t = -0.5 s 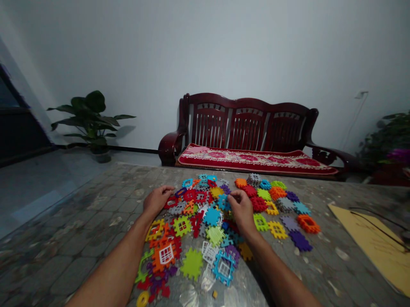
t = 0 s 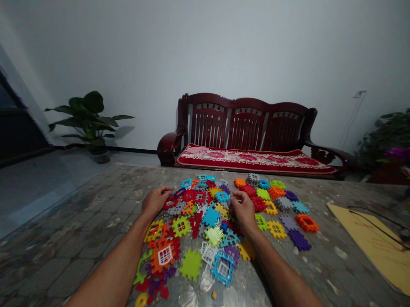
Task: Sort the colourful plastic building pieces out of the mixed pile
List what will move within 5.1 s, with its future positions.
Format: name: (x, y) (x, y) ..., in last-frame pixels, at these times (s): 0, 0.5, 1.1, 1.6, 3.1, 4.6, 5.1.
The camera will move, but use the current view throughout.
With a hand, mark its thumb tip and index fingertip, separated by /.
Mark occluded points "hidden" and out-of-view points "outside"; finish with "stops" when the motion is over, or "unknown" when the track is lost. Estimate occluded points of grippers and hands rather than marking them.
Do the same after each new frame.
right hand: (231, 197)/(232, 195) (224, 202)/(225, 189) (220, 202)/(221, 190) (218, 204)/(220, 191) (218, 208)/(219, 191) (220, 209)/(221, 193) (224, 212)/(221, 191)

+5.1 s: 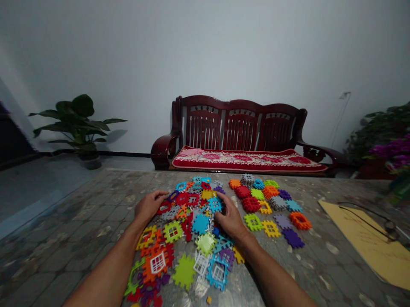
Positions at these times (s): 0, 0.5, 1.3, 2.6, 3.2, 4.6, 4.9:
right hand: (219, 214)/(216, 193) (215, 213)/(216, 193) (217, 207)/(219, 193) outside/(137, 276) (168, 261)/(160, 253) (223, 194)/(224, 185) unknown

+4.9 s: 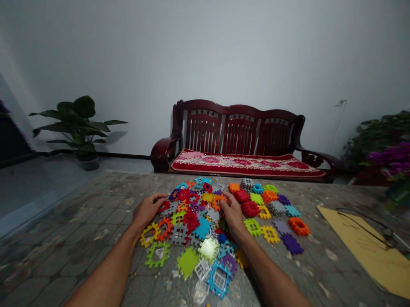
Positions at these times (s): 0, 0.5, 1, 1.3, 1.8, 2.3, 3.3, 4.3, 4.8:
orange lattice square piece: (216, 204) (209, 210) (210, 211) (210, 211) (210, 211) (210, 211) (210, 212) (205, 209) (203, 202)
left hand: (165, 200)/(166, 198) (165, 200)/(166, 198) (165, 200)/(166, 198) (165, 200)/(166, 198) (167, 199)/(168, 197) (166, 223)/(172, 217) (164, 221)/(171, 218) (203, 206)/(202, 208) (201, 201)/(199, 194)

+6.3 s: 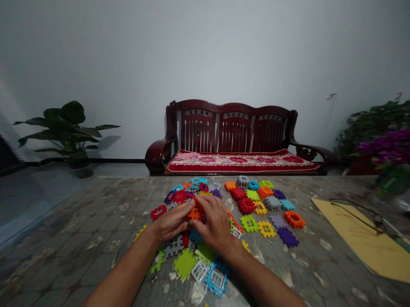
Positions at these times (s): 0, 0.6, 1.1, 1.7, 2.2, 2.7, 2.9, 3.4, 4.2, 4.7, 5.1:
orange lattice square piece: (195, 212) (201, 204) (225, 188) (272, 185) (267, 190) stops
left hand: (196, 201)/(205, 201) (199, 203)/(195, 199) (161, 184)/(163, 184) (149, 198)/(149, 195) unknown
right hand: (196, 220)/(196, 197) (200, 213)/(200, 194) (227, 195)/(231, 174) (272, 191)/(271, 179) (272, 194)/(266, 182) (274, 192)/(267, 182) (274, 190)/(266, 184) (274, 189)/(267, 183) (226, 213)/(218, 202) (225, 220)/(219, 213) (227, 219)/(219, 214)

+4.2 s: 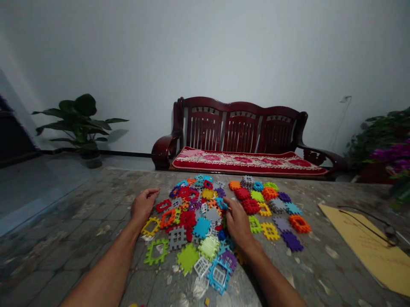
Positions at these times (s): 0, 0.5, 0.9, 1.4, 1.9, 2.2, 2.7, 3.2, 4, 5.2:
light blue solid square piece: (202, 228) (202, 228) (202, 228) (202, 228) (202, 228) (200, 226) (207, 220) (205, 225) stops
left hand: (157, 193)/(157, 192) (157, 193)/(158, 192) (157, 193)/(157, 192) (157, 194)/(159, 192) (169, 197)/(169, 197) stops
right hand: (229, 212)/(221, 201) (227, 219)/(221, 211) (229, 218)/(221, 213) (224, 218)/(218, 209) (202, 242)/(199, 218) (207, 236)/(200, 218) (215, 225)/(207, 214) (224, 212)/(217, 203) (221, 214)/(219, 198) (224, 212)/(224, 196)

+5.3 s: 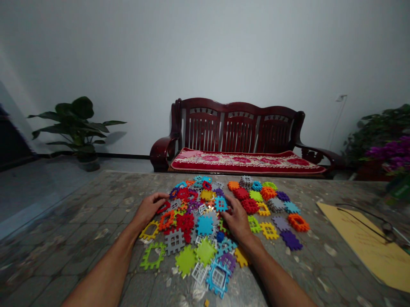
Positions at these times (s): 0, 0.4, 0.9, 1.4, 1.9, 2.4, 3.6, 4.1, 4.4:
light blue solid square piece: (205, 225) (205, 225) (205, 225) (205, 225) (207, 222) (213, 211) (258, 188) (298, 202) (291, 205)
right hand: (224, 212)/(223, 196) (225, 213)/(224, 195) (220, 211)/(222, 197) (211, 226)/(208, 213) (212, 222)/(213, 221) (220, 211)/(216, 208) (264, 188)/(262, 181) (303, 202)/(298, 197) (296, 204)/(292, 199)

